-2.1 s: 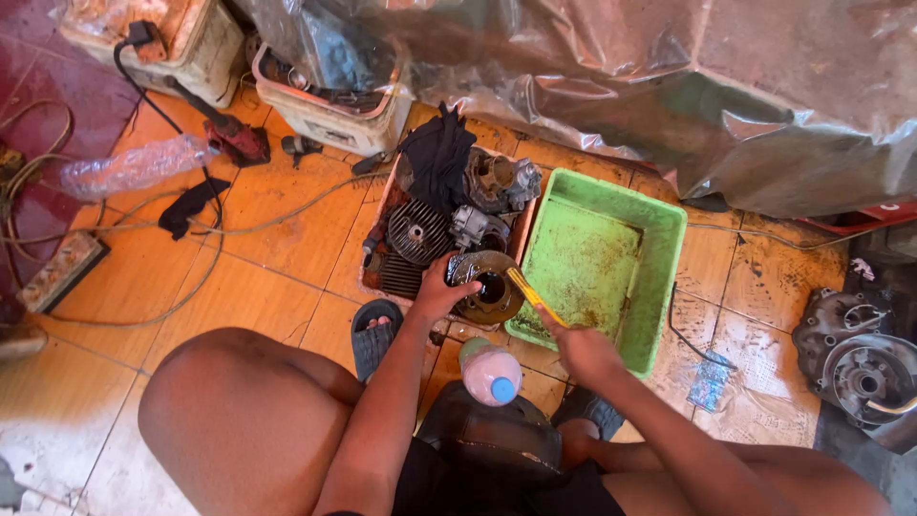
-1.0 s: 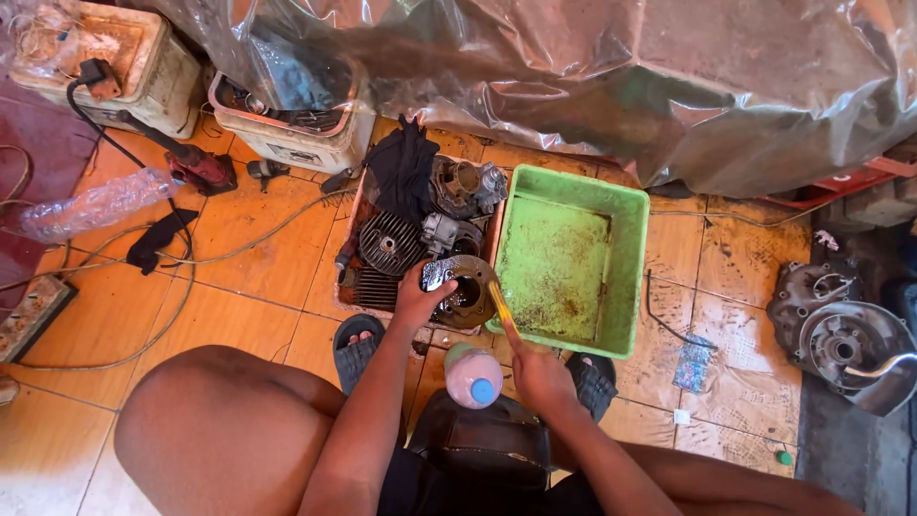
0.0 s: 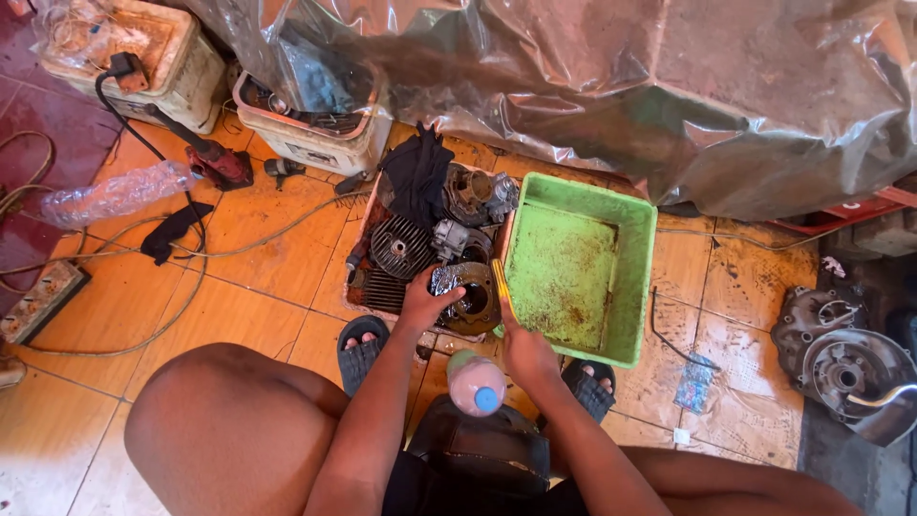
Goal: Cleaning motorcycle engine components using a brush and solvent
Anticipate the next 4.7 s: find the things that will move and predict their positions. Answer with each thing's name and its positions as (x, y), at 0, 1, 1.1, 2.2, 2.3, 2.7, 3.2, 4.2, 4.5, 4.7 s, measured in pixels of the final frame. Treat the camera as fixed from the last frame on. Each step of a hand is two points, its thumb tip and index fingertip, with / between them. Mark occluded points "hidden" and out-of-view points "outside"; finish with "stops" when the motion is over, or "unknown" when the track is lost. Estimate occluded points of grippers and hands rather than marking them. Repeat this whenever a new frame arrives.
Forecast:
yellow-handled wire brush: (503, 291) (494, 276) (493, 286) (490, 304) (488, 288) (461, 296) (471, 330) (487, 334) (477, 327) (504, 343)
left hand: (464, 295)/(437, 269) (465, 295)/(435, 271) (465, 296)/(436, 271) (451, 277)/(436, 268) (441, 268)/(436, 267) (416, 268)/(427, 278) (446, 272)/(439, 265) stops
right hand: (507, 332)/(501, 297) (502, 316)/(492, 285) (506, 327)/(496, 292) (504, 345)/(491, 314) (496, 328)/(485, 298) (478, 334)/(461, 314) (509, 360)/(480, 337) (526, 364)/(495, 341) (513, 359)/(484, 337) (539, 375)/(511, 351)

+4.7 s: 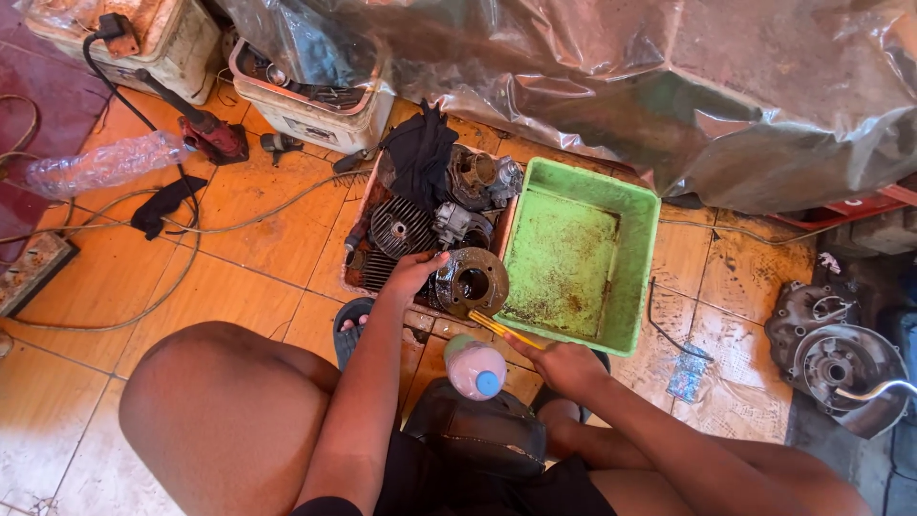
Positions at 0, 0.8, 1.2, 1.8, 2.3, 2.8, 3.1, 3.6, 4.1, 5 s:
yellow-handled wire brush: (502, 330) (465, 309) (466, 314) (506, 291) (501, 274) (499, 264) (507, 317) (507, 298) (500, 277) (498, 267)
left hand: (449, 255)/(435, 256) (433, 253)/(430, 260) (410, 237)/(421, 258) (464, 271)/(436, 255) stops
right hand: (536, 363)/(508, 338) (498, 342)/(472, 324) (497, 341)/(476, 329) (510, 334)/(504, 296) (509, 314)/(502, 282) (507, 305)/(500, 273) (517, 363)/(514, 326) (516, 345)/(506, 313) (517, 321)/(503, 290) (512, 309)/(502, 280)

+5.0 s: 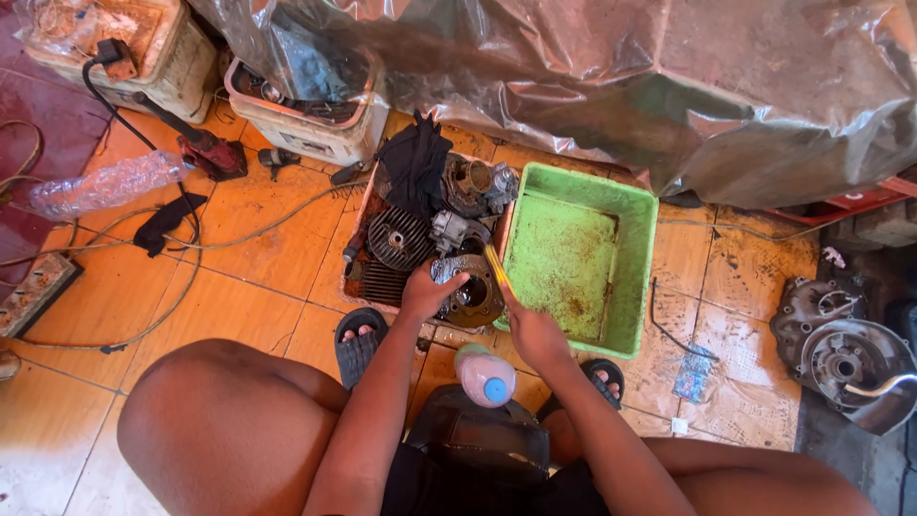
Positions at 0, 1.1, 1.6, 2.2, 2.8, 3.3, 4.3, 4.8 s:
yellow-handled wire brush: (499, 274) (508, 328) (494, 325) (503, 326) (514, 326) (513, 330) (463, 316) (465, 316)
left hand: (469, 273)/(436, 261) (470, 274)/(435, 263) (461, 270)/(434, 263) (462, 276)/(444, 277) (465, 273)/(442, 273) (465, 272)/(436, 271) (430, 242)/(423, 257) (432, 242)/(425, 255)
right hand: (514, 315)/(503, 286) (539, 362)/(513, 338) (539, 350)/(503, 333) (548, 347)/(514, 333) (556, 351)/(522, 332) (552, 357)/(520, 335) (497, 348)/(474, 329) (498, 344)/(479, 335)

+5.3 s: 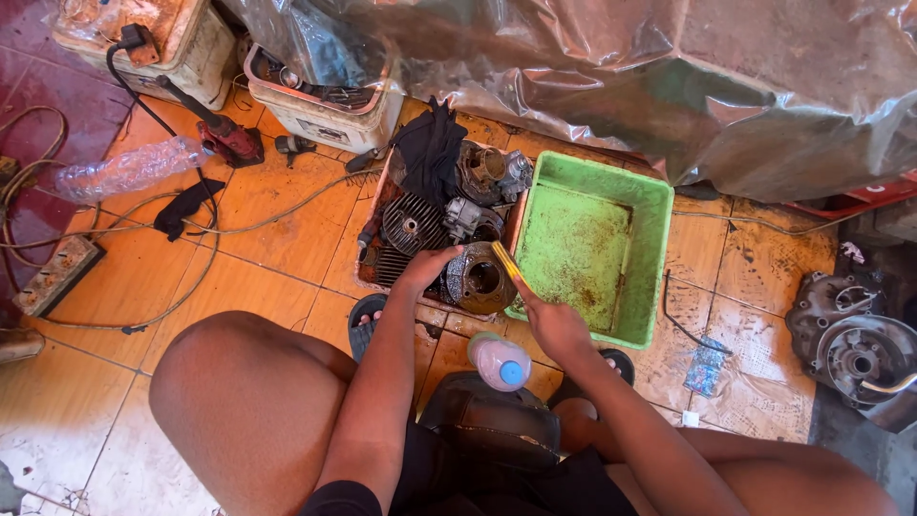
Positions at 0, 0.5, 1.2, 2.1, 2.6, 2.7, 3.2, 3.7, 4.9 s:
yellow-handled wire brush: (512, 269) (519, 276) (514, 295) (511, 262) (522, 310) (521, 281) (521, 292) (521, 280) (526, 281)
left hand: (465, 247)/(454, 254) (474, 256)/(457, 257) (470, 256)/(449, 258) (476, 253)/(457, 261) (480, 252)/(457, 258) (479, 253)/(457, 259) (473, 251)/(448, 258) (477, 255)/(454, 262) (478, 278)/(455, 257)
right hand: (528, 308)/(512, 282) (532, 315)/(522, 285) (528, 342)/(517, 310) (524, 300)/(514, 272) (543, 355)/(527, 320) (535, 325)/(524, 292) (538, 334)/(525, 299) (539, 320)/(524, 293) (557, 315)/(532, 292)

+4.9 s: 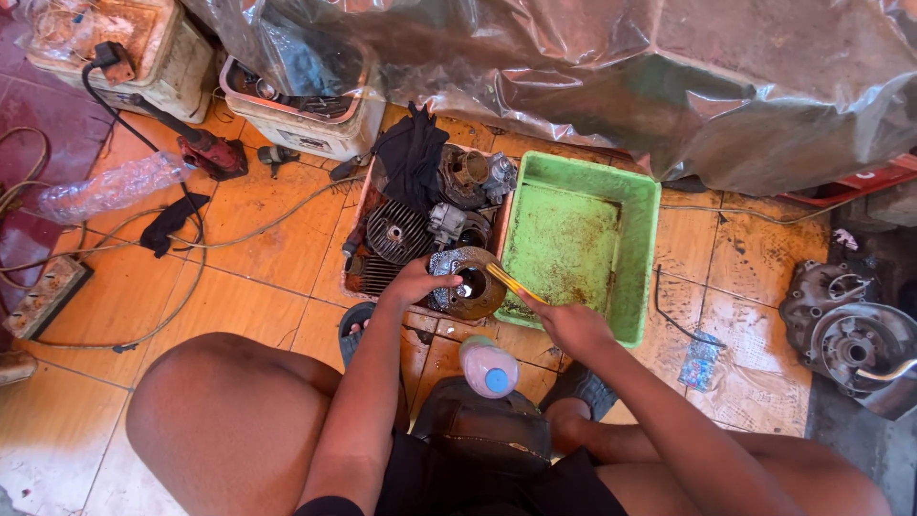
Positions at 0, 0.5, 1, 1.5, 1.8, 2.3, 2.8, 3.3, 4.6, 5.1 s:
yellow-handled wire brush: (514, 285) (526, 297) (525, 284) (501, 305) (508, 299) (497, 306) (475, 315) (479, 310) (522, 270) (509, 297)
left hand: (466, 283)/(444, 262) (457, 255)/(442, 258) stops
right hand: (547, 318)/(521, 296) (560, 328)/(541, 317) (554, 277)/(559, 271) (524, 296)/(530, 297) (531, 289)/(545, 290) (516, 297)/(533, 294) (494, 309)/(511, 307) (502, 308)/(518, 312) (546, 271)/(565, 280) (534, 294)/(553, 302)

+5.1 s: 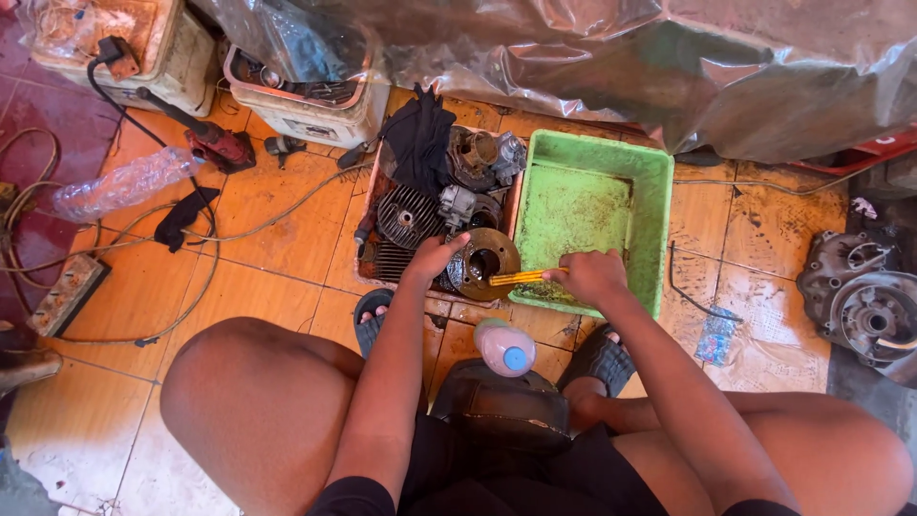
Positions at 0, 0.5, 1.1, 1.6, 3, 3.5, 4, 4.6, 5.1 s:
yellow-handled wire brush: (521, 277) (500, 293) (487, 280) (481, 247) (500, 241) (559, 259) (564, 251) (565, 259) (565, 259)
left hand: (471, 232)/(443, 240) (470, 233)/(442, 240) (446, 214)/(441, 226) (441, 208)/(437, 222) (445, 221)/(439, 237) (477, 245)/(455, 242) stops
right hand: (547, 272)/(566, 280) (526, 294)/(544, 299) (509, 287)/(528, 293) (497, 261)/(522, 274) (515, 259)/(533, 282) (573, 282)/(581, 288) (571, 275)/(578, 272) (545, 295)/(538, 284) (511, 370)/(499, 320)

